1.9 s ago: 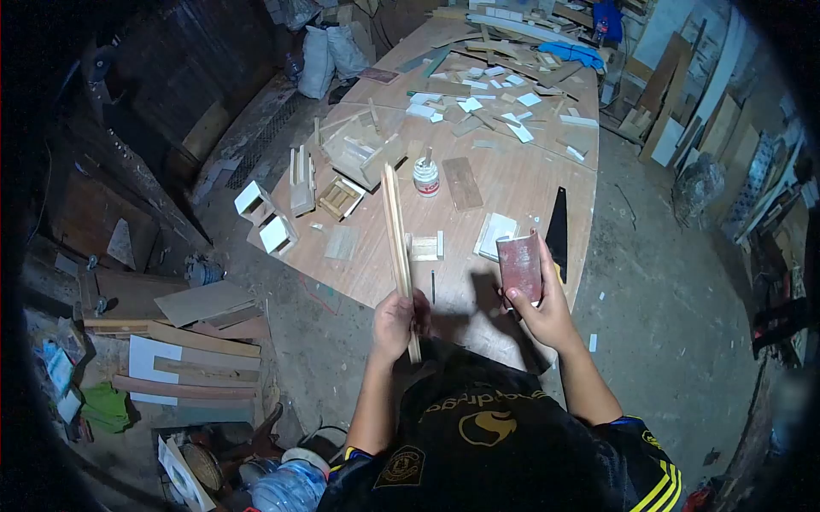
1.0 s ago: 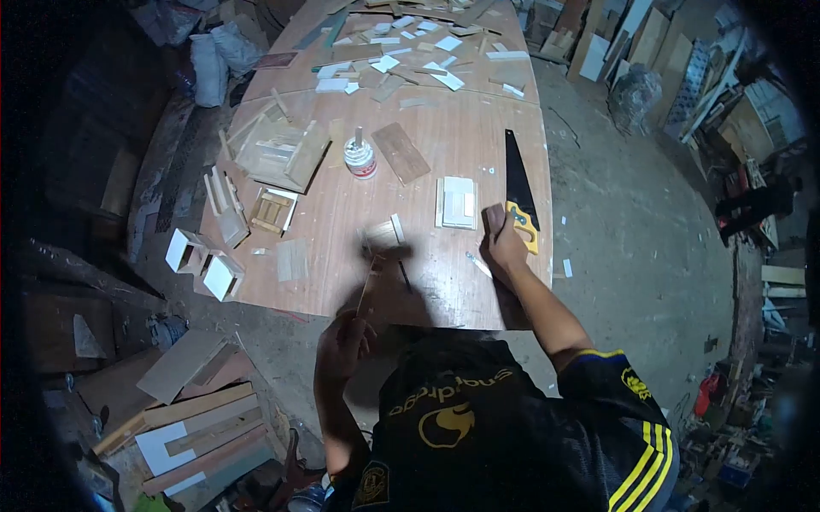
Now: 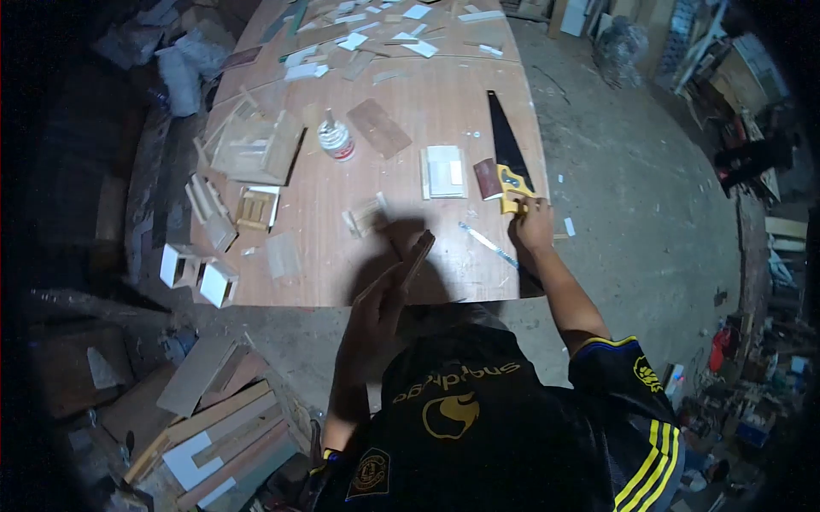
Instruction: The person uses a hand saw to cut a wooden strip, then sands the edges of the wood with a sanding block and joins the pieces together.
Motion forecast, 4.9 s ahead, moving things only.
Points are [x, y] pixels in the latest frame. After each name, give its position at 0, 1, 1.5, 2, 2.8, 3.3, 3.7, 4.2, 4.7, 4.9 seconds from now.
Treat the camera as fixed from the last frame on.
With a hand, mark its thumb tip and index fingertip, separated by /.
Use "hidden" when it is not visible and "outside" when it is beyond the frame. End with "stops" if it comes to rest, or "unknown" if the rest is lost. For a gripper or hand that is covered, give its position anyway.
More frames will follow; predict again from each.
bundle of long wooden strips: [407, 271] [390, 309] [379, 326] [437, 285] [496, 289] [491, 268] [502, 265] [508, 266] [519, 263] [519, 262]
hand saw with yellow handle: [509, 160] [509, 160] [509, 160] [512, 159] [631, 201] [629, 270] [609, 267] stops
long knife with black handle: [497, 252] [472, 164] [439, 163] stops
left hand: [400, 288]/[400, 264] [385, 318]/[389, 310] [375, 339]/[379, 326] [430, 300]/[428, 285] [545, 263]/[546, 248] [543, 265]/[549, 255] [552, 263]/[554, 252] [553, 266]/[554, 257] stops
right hand: [522, 214]/[524, 199] [478, 173]/[487, 176] [454, 152]/[460, 156] [518, 219]/[514, 203] [630, 236]/[635, 228] [632, 303]/[642, 292] [612, 305]/[615, 292] [602, 305]/[611, 285] [598, 304]/[610, 286] [595, 306]/[608, 288]

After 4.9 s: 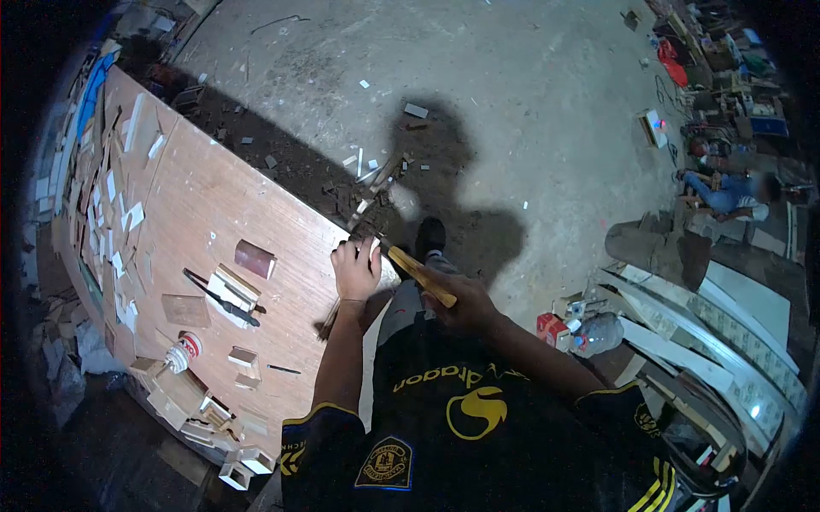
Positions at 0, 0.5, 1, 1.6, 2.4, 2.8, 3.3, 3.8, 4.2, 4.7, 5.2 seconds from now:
hand saw with yellow handle: [393, 252] [393, 254] [391, 248] [382, 253] [438, 300] [453, 282] [397, 259] [396, 262] [392, 270] [523, 334] [409, 268]
right hand: [427, 297]/[422, 265] [423, 301]/[414, 268] [422, 290]/[414, 261] [417, 295]/[410, 263] [477, 346]/[468, 318] [502, 335]/[492, 312] [441, 292]/[431, 267] [442, 296]/[432, 271] [435, 308]/[426, 281] [547, 372]/[545, 351] [457, 308]/[449, 283]

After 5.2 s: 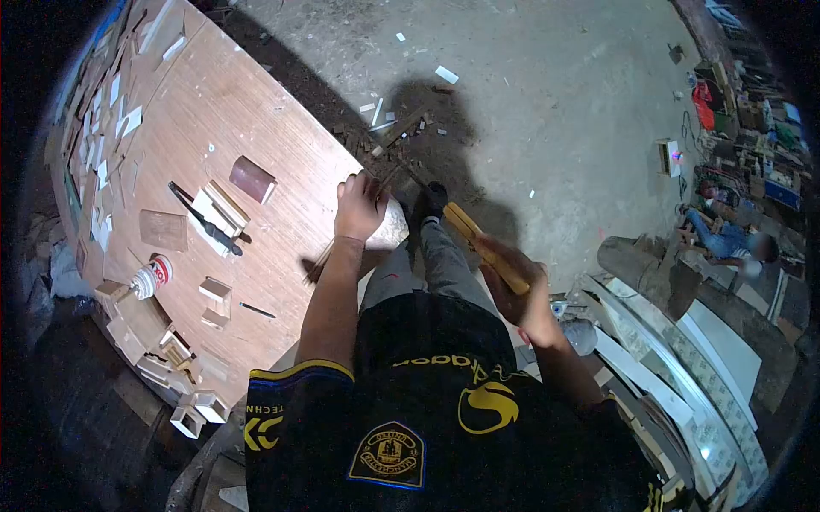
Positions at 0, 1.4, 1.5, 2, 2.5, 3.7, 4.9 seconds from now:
hand saw with yellow handle: [450, 209] [425, 203] [417, 199] [427, 210] [435, 214] [455, 229] [451, 226]
right hand: [485, 268]/[484, 238] [461, 261]/[456, 227] [456, 256]/[451, 222] [471, 270]/[464, 240] [476, 278]/[470, 245] [493, 289]/[487, 259] [491, 286]/[487, 258]

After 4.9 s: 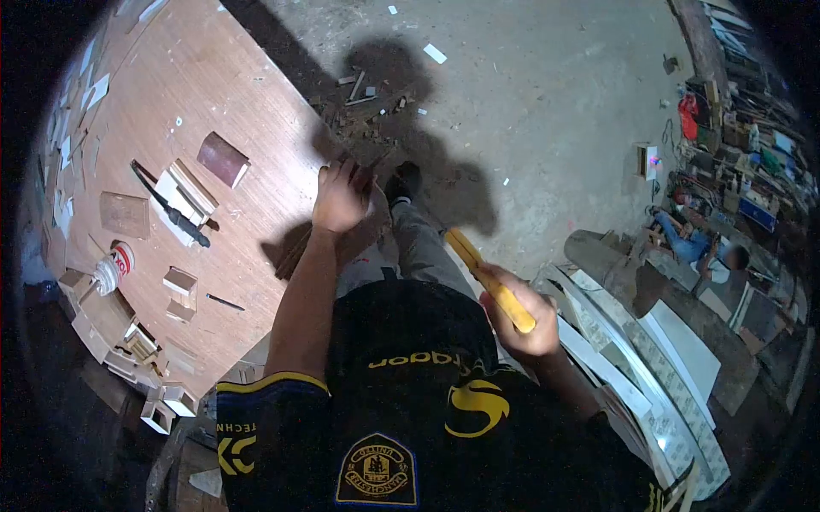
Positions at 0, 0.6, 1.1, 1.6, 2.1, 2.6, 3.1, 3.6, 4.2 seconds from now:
hand saw with yellow handle: [451, 234] [466, 246] [443, 232] [460, 251] [466, 252] [469, 249] [475, 256] [470, 251] [457, 240]
right hand: [489, 301]/[487, 272] [502, 313]/[506, 279] [488, 307]/[485, 280] [492, 319]/[491, 291] [500, 321]/[503, 286] [504, 318]/[508, 283] [507, 327]/[512, 289] [506, 324]/[508, 284] [494, 316]/[499, 274]

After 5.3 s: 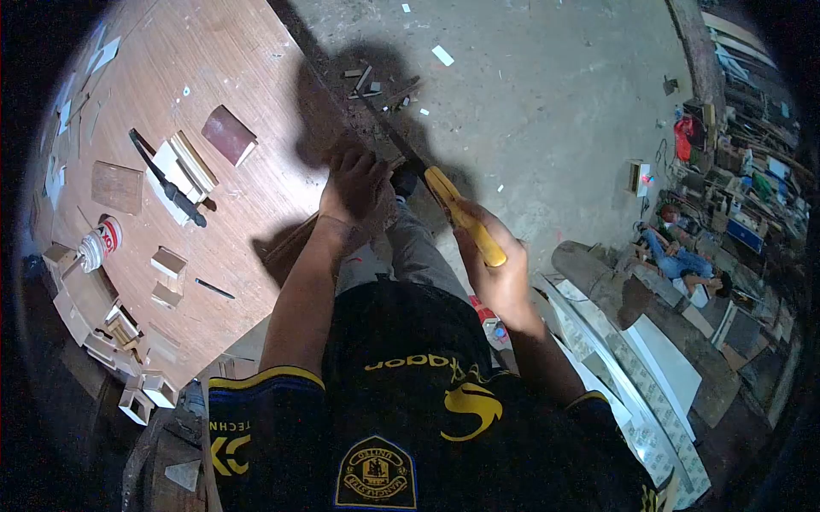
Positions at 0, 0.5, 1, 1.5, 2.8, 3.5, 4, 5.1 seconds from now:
hand saw with yellow handle: [432, 174] [421, 168] [436, 207] [495, 257] [451, 210] [439, 192] [429, 187] [453, 198]
left hand: [382, 179]/[380, 165] [384, 178]/[388, 162] [380, 179]/[389, 160] [384, 175]/[378, 163] [382, 188]/[387, 164] [382, 178]/[396, 158] [380, 185]/[388, 164] [378, 182]/[385, 164]
right hand: [461, 235]/[463, 206] [447, 223]/[450, 195] [462, 278]/[465, 251] [519, 332]/[530, 305] [484, 279]/[487, 245] [472, 269]/[470, 232] [467, 259]/[465, 231] [487, 271]/[484, 235]

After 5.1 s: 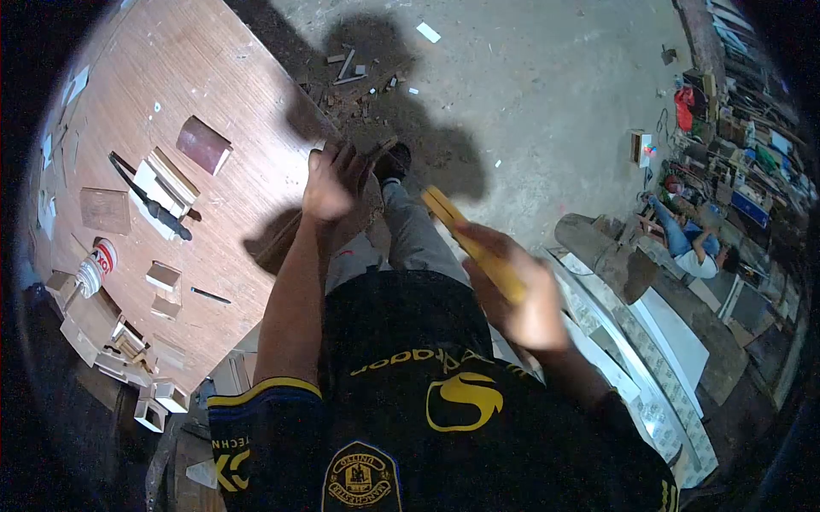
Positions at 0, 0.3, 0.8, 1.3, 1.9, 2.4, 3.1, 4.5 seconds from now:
hand saw with yellow handle: [429, 193] [420, 185] [445, 213] [423, 192] [431, 196] [419, 190] [442, 209] [466, 228]
left hand: [361, 173]/[366, 154] [365, 171]/[373, 150] [354, 164]/[359, 147] [342, 161]/[348, 141] [361, 171]/[366, 156] [358, 167]/[356, 144] [360, 173]/[368, 152] [369, 173]/[370, 151]
right hand: [471, 271]/[466, 233] [460, 261]/[459, 224] [486, 294]/[482, 257] [466, 267]/[464, 231] [471, 280]/[469, 242] [463, 267]/[461, 233] [480, 287]/[475, 247] [521, 316]/[512, 278]

